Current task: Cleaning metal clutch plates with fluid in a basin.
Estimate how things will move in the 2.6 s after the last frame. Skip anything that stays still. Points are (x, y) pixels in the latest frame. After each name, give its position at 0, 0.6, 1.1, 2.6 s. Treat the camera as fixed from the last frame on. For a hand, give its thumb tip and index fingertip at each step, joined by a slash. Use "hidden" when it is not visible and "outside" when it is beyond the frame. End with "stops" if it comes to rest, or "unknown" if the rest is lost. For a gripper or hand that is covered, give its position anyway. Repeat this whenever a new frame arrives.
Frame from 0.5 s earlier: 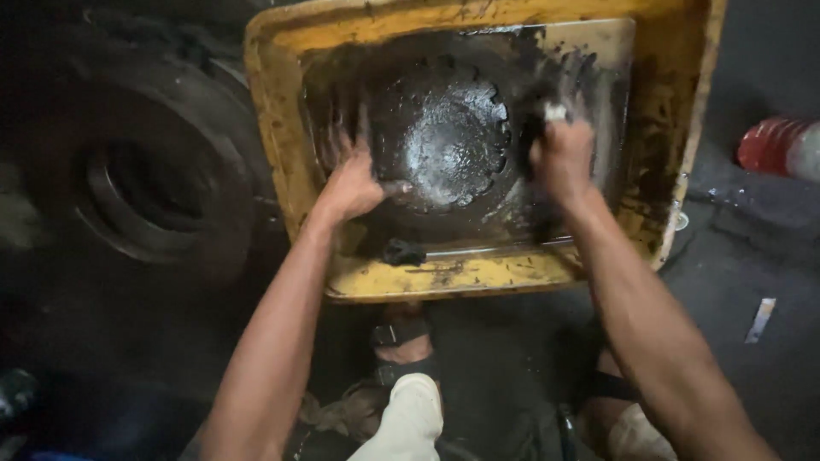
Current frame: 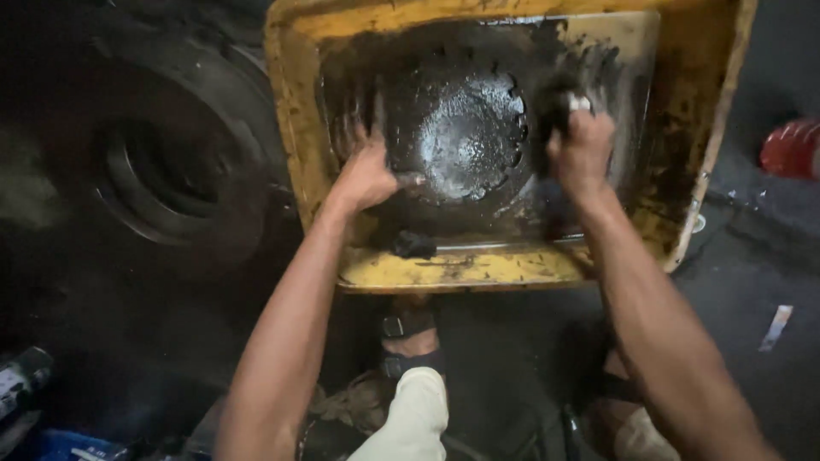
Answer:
small scrubbing brush with pale handle: (574, 105) (554, 155) (565, 118) (552, 151)
right hand: (553, 144)/(550, 130) (540, 165)/(537, 159) (544, 156)/(545, 154) (541, 174)/(532, 165)

